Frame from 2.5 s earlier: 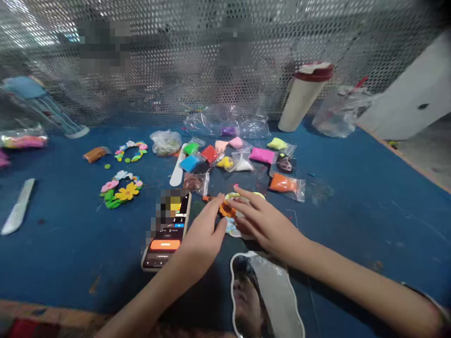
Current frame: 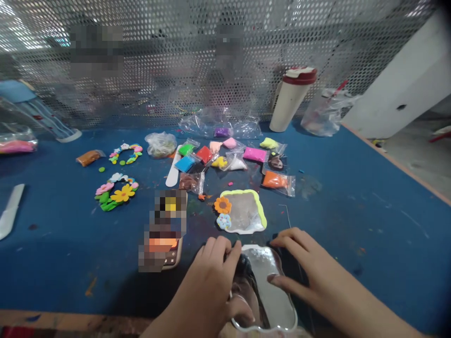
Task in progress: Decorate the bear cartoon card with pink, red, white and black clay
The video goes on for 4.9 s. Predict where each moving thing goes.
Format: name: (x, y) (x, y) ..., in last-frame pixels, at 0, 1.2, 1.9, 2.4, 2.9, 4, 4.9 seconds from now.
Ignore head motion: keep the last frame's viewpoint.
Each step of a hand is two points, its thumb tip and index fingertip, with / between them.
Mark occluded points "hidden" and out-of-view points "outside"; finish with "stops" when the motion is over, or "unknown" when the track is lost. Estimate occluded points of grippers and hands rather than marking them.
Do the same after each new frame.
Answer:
bear cartoon card with mirror back: (262, 287) (260, 290) (261, 283) (279, 310) (262, 288) (255, 270) (255, 271)
left hand: (244, 313)/(243, 249) (195, 247)/(204, 235) outside/(288, 277) (279, 332)/(271, 304) (235, 269)/(238, 253) (240, 306)/(254, 266) (243, 238)/(246, 226)
right hand: (273, 271)/(268, 250) (294, 248)/(280, 244) (293, 247)/(283, 239) (302, 257)/(289, 250) (285, 267)/(280, 260) (302, 268)/(286, 247) (273, 201)/(265, 195)

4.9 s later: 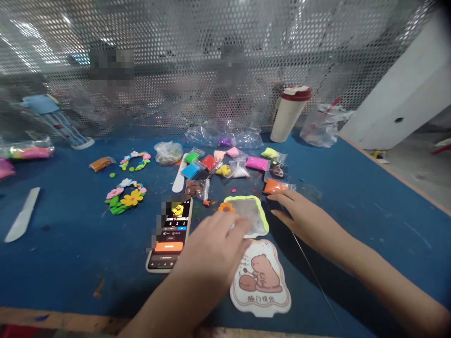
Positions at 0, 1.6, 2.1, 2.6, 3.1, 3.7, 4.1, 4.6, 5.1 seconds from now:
bear cartoon card with mirror back: (258, 276) (258, 276) (259, 267) (256, 263) (251, 261) (260, 275) stops
thin metal needle tool: (309, 266) (305, 255) hidden hidden hidden hidden hidden hidden hidden
left hand: (247, 241)/(250, 230) (237, 241)/(243, 232) (241, 250)/(252, 234) (234, 242)/(243, 244) (248, 275)/(248, 291) (246, 263)/(247, 276) (244, 265)/(247, 276) (245, 262)/(246, 274) (245, 261)/(247, 274)
right hand: (275, 208)/(267, 202) (323, 259)/(305, 254) (290, 252)/(298, 266) unknown

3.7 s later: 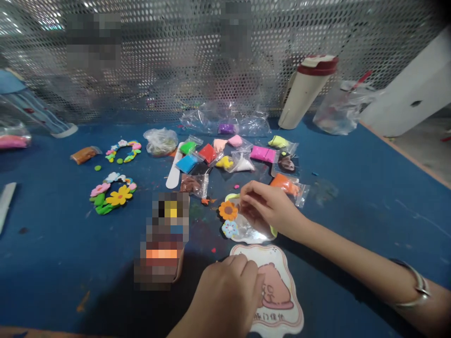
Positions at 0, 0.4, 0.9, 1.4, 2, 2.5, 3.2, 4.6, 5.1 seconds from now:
right hand: (244, 196)/(245, 203) (248, 187)/(249, 190) (244, 188)/(244, 193) (238, 198)/(237, 203) (237, 199)/(234, 204) (237, 200)/(234, 203) (237, 198)/(238, 201) (235, 198)/(236, 203) (254, 175)/(254, 177)

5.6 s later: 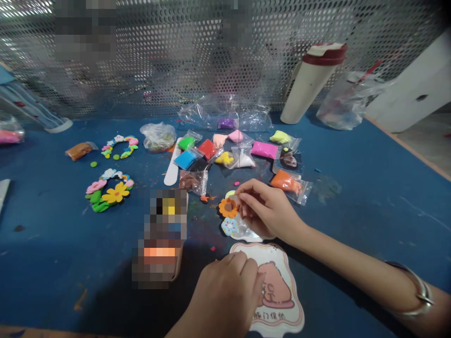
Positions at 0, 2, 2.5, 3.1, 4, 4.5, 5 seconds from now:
bear cartoon card with mirror back: (268, 286) (268, 286) (268, 286) (268, 286) (270, 287) (270, 292) (271, 295)
mirror with green clay border and flowers: (249, 220) (249, 220) (251, 213) (252, 211) (251, 215) (254, 218) (257, 220)
left hand: (252, 271)/(253, 285) (251, 272)/(252, 288) (229, 243)/(227, 217) (234, 240)/(222, 211) (280, 333)/(274, 277) (284, 330)/(281, 283) (285, 331)/(282, 284)
right hand: (241, 194)/(238, 200) (312, 243)/(319, 255) (263, 227)/(244, 207) (247, 237)/(238, 206) (244, 190)/(242, 182) (249, 186)/(249, 191) (255, 188)/(251, 191)

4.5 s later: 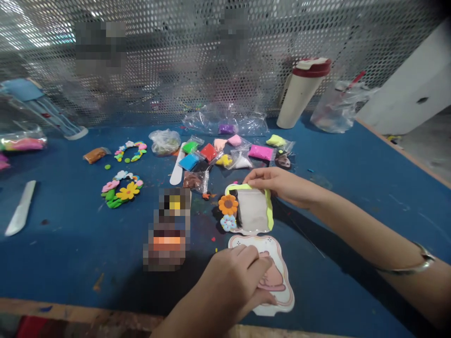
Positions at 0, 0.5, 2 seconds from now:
bear cartoon card with mirror back: (261, 272) (262, 274) (269, 278)
left hand: (275, 307)/(273, 268) (276, 308)/(273, 269) (222, 222)/(213, 192)

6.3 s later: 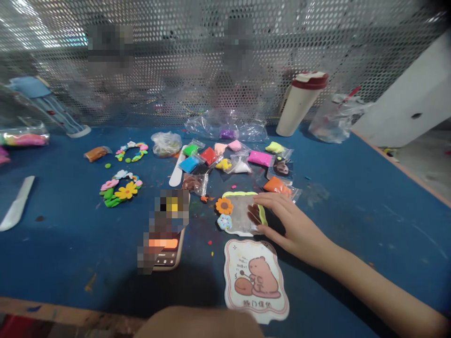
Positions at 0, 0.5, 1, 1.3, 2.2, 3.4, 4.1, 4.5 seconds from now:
right hand: (259, 225)/(253, 206) (267, 214)/(258, 203) (270, 213)/(260, 208) (269, 214)/(260, 213) (271, 214)/(260, 216) (281, 197)/(279, 184) (251, 241)/(238, 190) (257, 236)/(237, 187)

